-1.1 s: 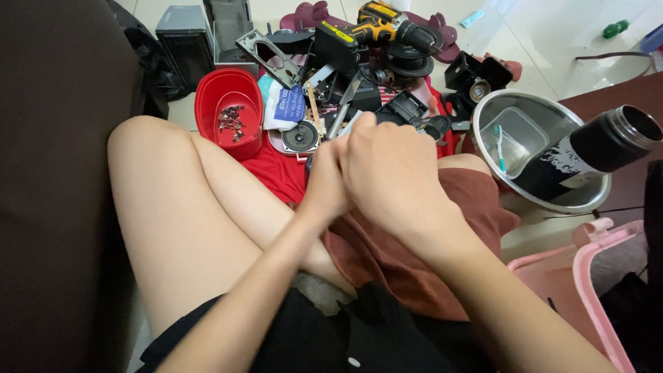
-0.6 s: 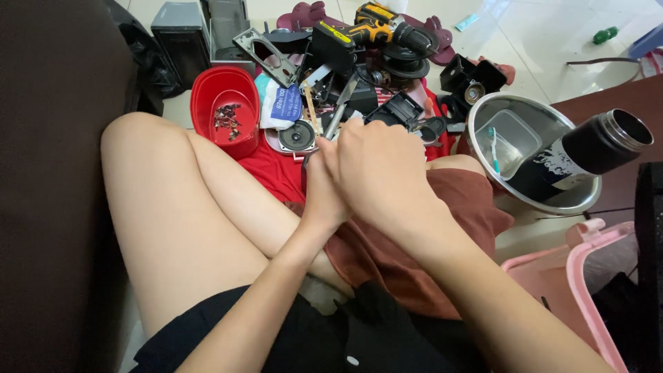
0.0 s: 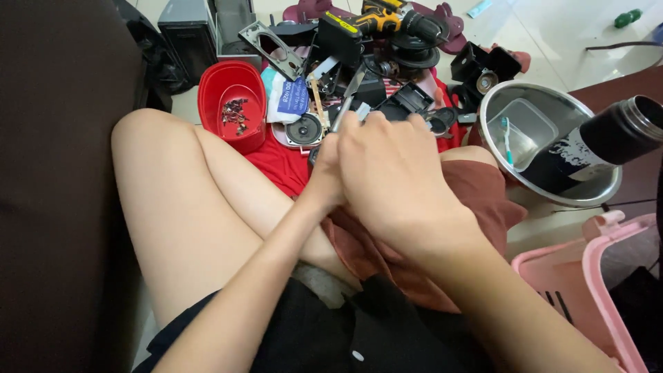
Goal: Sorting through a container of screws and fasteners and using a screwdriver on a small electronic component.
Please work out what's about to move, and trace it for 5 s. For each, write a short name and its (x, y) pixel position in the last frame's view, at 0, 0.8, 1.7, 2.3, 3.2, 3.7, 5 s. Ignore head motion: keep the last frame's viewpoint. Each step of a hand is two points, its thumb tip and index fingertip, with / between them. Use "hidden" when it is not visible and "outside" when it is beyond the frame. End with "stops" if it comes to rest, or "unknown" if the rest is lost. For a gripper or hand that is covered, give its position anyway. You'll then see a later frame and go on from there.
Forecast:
yellow and red screwdriver: hidden hidden (348, 133) (340, 134) (342, 134) (381, 142) (432, 137)
small black speaker housing with red ring: (314, 160) (317, 157) hidden hidden hidden (332, 156) (347, 166)
left hand: (362, 133)/(363, 144) (345, 127)/(356, 149) (344, 151)/(349, 175) (344, 159)/(347, 174) (340, 173)/(342, 177) (373, 177)/(377, 175) (320, 195)/(300, 146)
right hand: (354, 152)/(362, 143) (338, 140)/(375, 143) (316, 135)/(375, 146) (324, 133)/(370, 144) (324, 140)/(367, 142) (360, 167)/(382, 147) (464, 103)/(476, 132)

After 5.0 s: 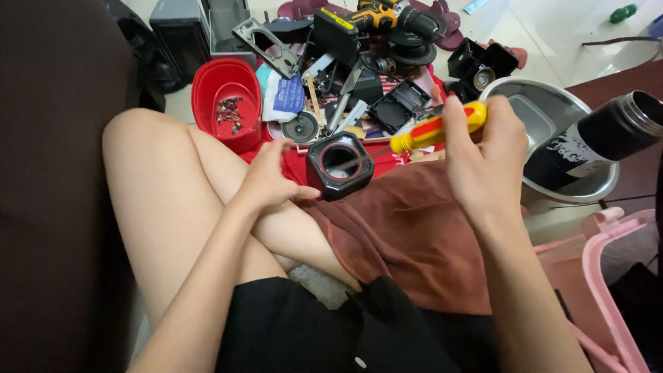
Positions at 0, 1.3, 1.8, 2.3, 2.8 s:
yellow and red screwdriver: (423, 135) (326, 125) (305, 122) (304, 125) (296, 130)
small black speaker housing with red ring: (340, 166) (332, 164) (328, 165) (328, 172) (321, 180)
left hand: (313, 195)/(292, 146) (328, 184)/(300, 163) (326, 181)/(299, 163) (326, 186)/(300, 167) (323, 187)/(298, 169)
right hand: (453, 102)/(465, 129) (323, 108)/(342, 99) (304, 112)/(315, 97) (327, 136)/(320, 110) (294, 121)/(308, 96)

